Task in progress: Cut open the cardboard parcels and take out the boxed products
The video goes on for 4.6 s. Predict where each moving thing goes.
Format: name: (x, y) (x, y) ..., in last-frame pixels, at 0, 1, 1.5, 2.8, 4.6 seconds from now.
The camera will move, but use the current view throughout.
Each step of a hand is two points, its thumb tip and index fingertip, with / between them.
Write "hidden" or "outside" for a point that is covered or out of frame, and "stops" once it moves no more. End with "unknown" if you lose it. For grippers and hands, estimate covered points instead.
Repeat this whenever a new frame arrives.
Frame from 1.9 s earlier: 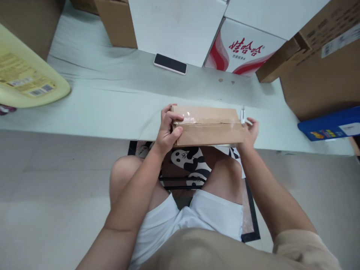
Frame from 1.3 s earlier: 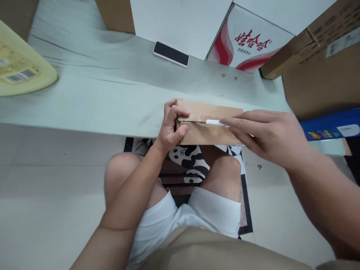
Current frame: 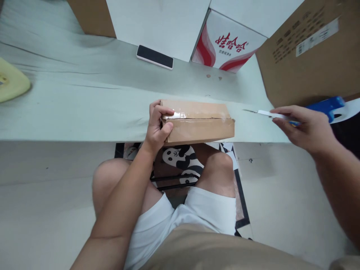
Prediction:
brown cardboard parcel: (197, 122) (200, 116) (203, 116) (225, 113) (154, 74)
white utility knife: (270, 114) (222, 117) stops
white Super Meal box: hidden (212, 110) (212, 110) (222, 99) (228, 62)
left hand: (172, 127)/(171, 115) (167, 106)/(154, 98) (186, 122)/(184, 105) (212, 109)/(215, 90) (212, 82)/(207, 56)
right hand: (268, 119)/(267, 116) (245, 113)/(231, 123) (244, 119)/(227, 133) (240, 127)/(230, 111) (224, 98)/(226, 90)

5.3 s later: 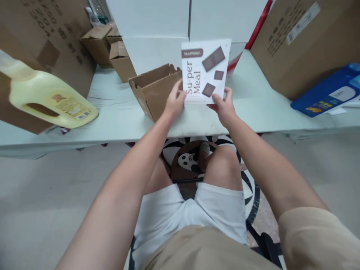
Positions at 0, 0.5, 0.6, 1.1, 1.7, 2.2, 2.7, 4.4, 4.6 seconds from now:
brown cardboard parcel: (155, 92) (155, 92) (155, 92) (155, 92) (155, 92) (155, 92) (155, 92) (250, 60) (246, 64)
white Super Meal box: (205, 71) (247, 92) (248, 89) (243, 76) (246, 74) (246, 74) (246, 74) hidden hidden
right hand: (212, 90)/(220, 89) (252, 101)/(260, 101) (251, 100)/(260, 100) (241, 88)/(242, 87) (236, 89)/(244, 80) (247, 87)/(247, 89) (236, 90)/(237, 91) (261, 62)/(252, 66) (229, 87)/(227, 87)

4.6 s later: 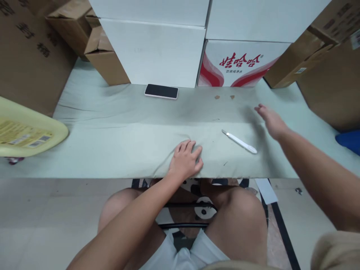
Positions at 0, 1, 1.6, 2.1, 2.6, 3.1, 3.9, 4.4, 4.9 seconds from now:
brown cardboard parcel: (107, 58) (111, 61) (116, 72) (121, 84) (195, 135) (196, 129) (208, 137) (211, 137) (211, 137)
right hand: (259, 109)/(253, 105) (234, 148)/(233, 135) (234, 147)/(234, 136) (236, 147)/(234, 136) (235, 147)/(234, 136) (236, 148)/(235, 136) (238, 148)/(237, 137) (238, 150)/(237, 139) (239, 151)/(239, 138)

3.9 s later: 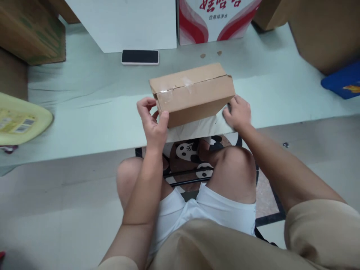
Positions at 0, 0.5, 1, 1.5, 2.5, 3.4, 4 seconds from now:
white utility knife: (223, 99) (223, 99) (223, 99) (223, 99) (227, 104) (227, 107) (226, 113)
brown cardboard parcel: (192, 94) (195, 94) (195, 94) (195, 94) (195, 94) (197, 106) (204, 105)
left hand: (167, 110)/(157, 102) (149, 144)/(136, 122) (156, 217)/(155, 212) (150, 184)/(145, 206) (151, 118)/(146, 115) (162, 115)/(163, 101) (170, 120)/(168, 101)
right hand: (225, 107)/(224, 98) (225, 109)/(224, 100) (226, 109)/(226, 98) (224, 113)/(222, 100) (227, 109)/(225, 105) (267, 75)/outside (206, 120)/(192, 117)

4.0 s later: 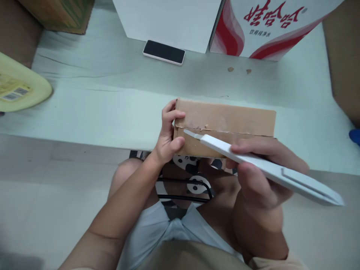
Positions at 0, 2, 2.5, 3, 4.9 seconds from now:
white utility knife: (264, 167) (294, 154) hidden hidden (242, 113)
brown cardboard parcel: (225, 129) (224, 129) (222, 126) (219, 120) (206, 126)
left hand: (183, 141)/(184, 114) (184, 147)/(181, 115) (180, 142)/(176, 113) (178, 133)/(170, 106) (130, 123)/(139, 120)
right hand: (230, 161)/(212, 149) (273, 151)/(258, 143) unknown

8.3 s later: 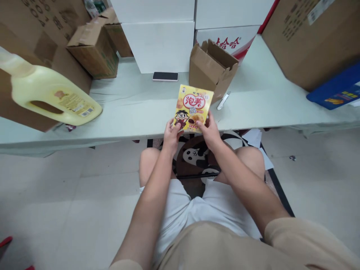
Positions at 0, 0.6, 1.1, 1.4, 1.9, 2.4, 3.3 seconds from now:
brown cardboard parcel: (213, 69) (213, 69) (213, 69) (213, 69) (213, 69) (202, 64) (278, 64)
yellow puff snack box: (192, 110) (193, 6) (246, 77) (259, 94) (250, 60) stops
left hand: (182, 121)/(177, 119) (176, 63)/(169, 51) (198, 125)/(200, 123) (197, 130)/(200, 126) (198, 130)/(200, 125) (199, 132)/(201, 129) (198, 129)/(200, 128)
right hand: (195, 120)/(201, 109) (201, 48)/(209, 1) unknown

